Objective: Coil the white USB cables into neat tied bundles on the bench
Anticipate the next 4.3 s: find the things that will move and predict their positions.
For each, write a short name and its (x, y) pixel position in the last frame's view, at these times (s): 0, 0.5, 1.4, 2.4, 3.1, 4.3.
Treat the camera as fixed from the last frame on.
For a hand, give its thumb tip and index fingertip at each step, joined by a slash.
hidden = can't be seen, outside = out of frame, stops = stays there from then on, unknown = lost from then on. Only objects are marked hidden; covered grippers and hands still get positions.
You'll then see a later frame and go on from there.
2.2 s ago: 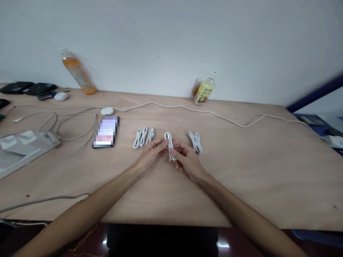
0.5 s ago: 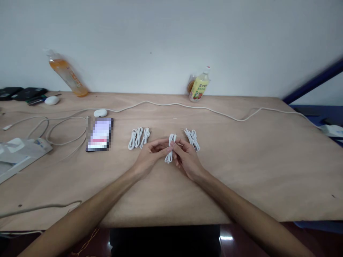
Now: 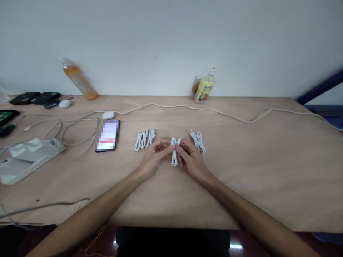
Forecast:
white coiled USB cable: (174, 151) (174, 151) (173, 153) (179, 143) (180, 139) (186, 139)
left hand: (176, 145)/(173, 145) (176, 145)/(174, 145) (176, 148)/(174, 146) (182, 153)/(178, 149) (180, 149)/(178, 148) (181, 149)/(177, 153)
right hand: (173, 143)/(177, 151) (173, 143)/(176, 151) (170, 146)/(172, 157) (179, 136)/(172, 137) (178, 139)/(173, 143) (183, 135)/(186, 138)

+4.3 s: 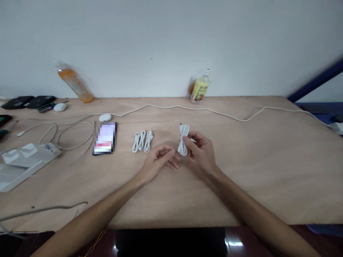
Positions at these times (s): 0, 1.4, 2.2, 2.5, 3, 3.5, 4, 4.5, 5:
white coiled USB cable: (183, 140) hidden (202, 140) stops
white coiled USB cable: (148, 141) (148, 140) (169, 144) (169, 146) stops
left hand: (179, 151)/(175, 154) (150, 138)/(148, 136) (171, 142)/(173, 147) (172, 145)/(171, 145) (175, 148)/(170, 144) (175, 148)/(173, 146) (177, 150)/(175, 147) (174, 147)/(174, 145) (172, 146)/(172, 148)
right hand: (180, 137)/(183, 139) (192, 134)/(189, 137) (172, 150)/(168, 149) (173, 148)/(171, 147) (173, 148)/(170, 149) (175, 148)/(169, 152) (174, 146)/(176, 150) (174, 146)/(172, 145) (175, 147)/(169, 146)

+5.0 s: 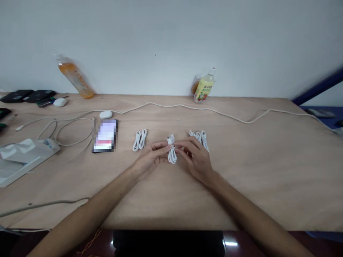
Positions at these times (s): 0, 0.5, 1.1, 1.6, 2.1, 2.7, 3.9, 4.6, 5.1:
right hand: (177, 148)/(170, 146) (177, 148)/(172, 147) (178, 147)/(175, 150) (174, 146)/(175, 153) (175, 149)/(182, 156) (174, 147)/(177, 154) (176, 148)/(176, 152) (173, 146)/(173, 150) (174, 147)/(176, 148)

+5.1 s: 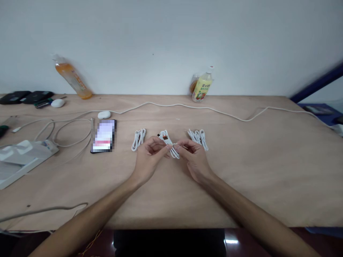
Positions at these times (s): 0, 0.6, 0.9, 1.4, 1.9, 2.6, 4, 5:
white coiled USB cable: (169, 144) (167, 142) (167, 142) (171, 145) (171, 144) (170, 144) (170, 148) (169, 157)
left hand: (176, 145)/(166, 148) (174, 147)/(165, 147) (172, 142)/(163, 146) (174, 147)/(167, 147) (172, 147)/(169, 145) (172, 143)/(174, 144) (173, 146)/(173, 146) (164, 141)/(177, 140)

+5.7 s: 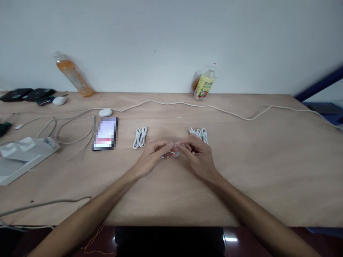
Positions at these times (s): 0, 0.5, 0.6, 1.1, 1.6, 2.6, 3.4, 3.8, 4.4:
left hand: (175, 143)/(177, 153) (178, 145)/(176, 152) (178, 145)/(176, 152) (175, 144)/(174, 151) (176, 145)/(173, 153) (179, 147)/(175, 154) (175, 142)/(173, 149) (176, 143)/(174, 144) (176, 147)/(173, 150)

